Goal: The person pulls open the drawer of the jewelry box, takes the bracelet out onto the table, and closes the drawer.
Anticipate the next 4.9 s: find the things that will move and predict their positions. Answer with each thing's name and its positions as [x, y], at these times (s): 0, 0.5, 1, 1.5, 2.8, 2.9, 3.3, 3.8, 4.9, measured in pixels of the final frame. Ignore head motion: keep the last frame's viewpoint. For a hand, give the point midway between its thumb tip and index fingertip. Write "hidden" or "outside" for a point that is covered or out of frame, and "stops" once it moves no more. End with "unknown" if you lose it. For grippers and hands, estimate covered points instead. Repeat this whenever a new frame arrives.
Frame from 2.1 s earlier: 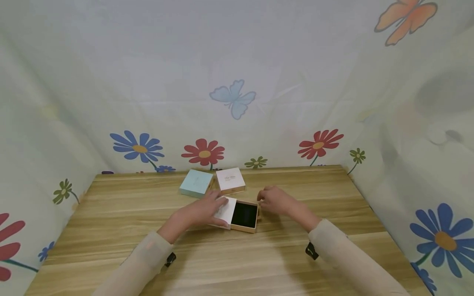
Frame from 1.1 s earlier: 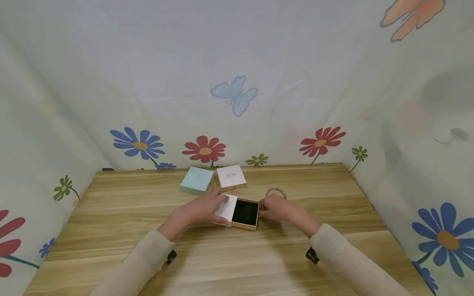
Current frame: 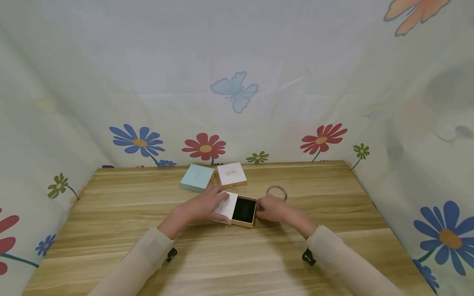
right hand: [253, 211] [247, 210] [244, 210] [243, 209] [232, 209] [232, 210] [232, 210] [232, 209] [240, 206]

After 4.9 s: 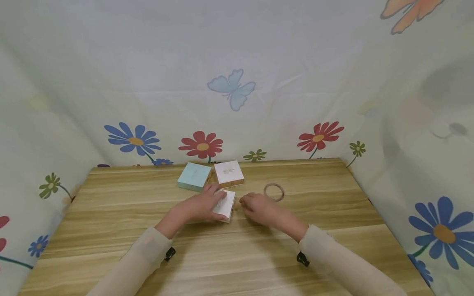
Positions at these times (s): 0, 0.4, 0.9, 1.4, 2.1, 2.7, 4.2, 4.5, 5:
white jewelry box with drawer: [221, 206] [221, 205] [220, 205] [213, 205] [190, 203] [175, 201] [156, 199] [155, 199] [150, 196]
left hand: [223, 205] [223, 205] [220, 205] [214, 204] [190, 204] [176, 202] [156, 197] [158, 197] [194, 178]
right hand: [237, 204] [238, 206] [237, 209] [233, 208] [222, 206] [211, 206] [203, 210] [205, 209] [218, 207]

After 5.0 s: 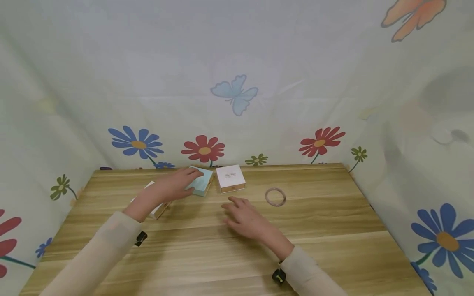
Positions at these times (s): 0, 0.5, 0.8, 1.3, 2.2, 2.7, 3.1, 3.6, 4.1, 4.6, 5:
pale pink jewelry box with drawer: [230, 178] [230, 178] [230, 178] [231, 178] [231, 178] [231, 178] [233, 177] [230, 184] [226, 194] [223, 201] [218, 205]
left hand: [196, 181] [211, 180] [217, 179] [225, 175] [230, 178] [231, 178] [233, 176] [228, 183] [225, 192] [221, 198] [217, 201]
right hand: [220, 210] [233, 207] [236, 205] unknown

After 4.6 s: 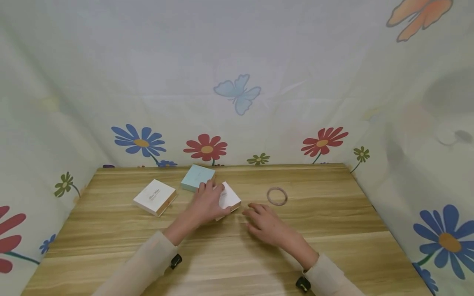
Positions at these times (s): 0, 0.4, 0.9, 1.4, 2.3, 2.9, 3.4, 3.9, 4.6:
pale pink jewelry box with drawer: [224, 200] [220, 204] [220, 206] stops
left hand: [223, 197] [219, 200] [220, 199] [218, 198] [224, 209] stops
right hand: [240, 216] [237, 217] [235, 217] [239, 216] [235, 212] [234, 210] [230, 210] stops

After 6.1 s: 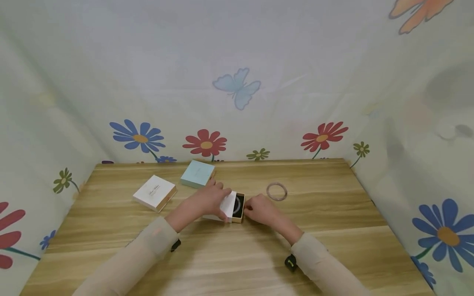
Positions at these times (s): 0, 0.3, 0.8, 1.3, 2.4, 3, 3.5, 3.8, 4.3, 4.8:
right hand: [241, 211] [245, 210] [248, 211] [250, 211] [254, 212] stops

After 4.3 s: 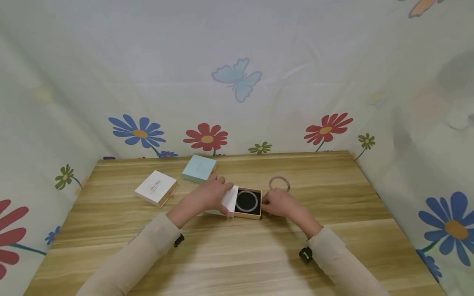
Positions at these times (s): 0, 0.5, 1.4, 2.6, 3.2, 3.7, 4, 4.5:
right hand: [257, 207] [259, 207] [260, 205] [244, 195] [237, 198] stops

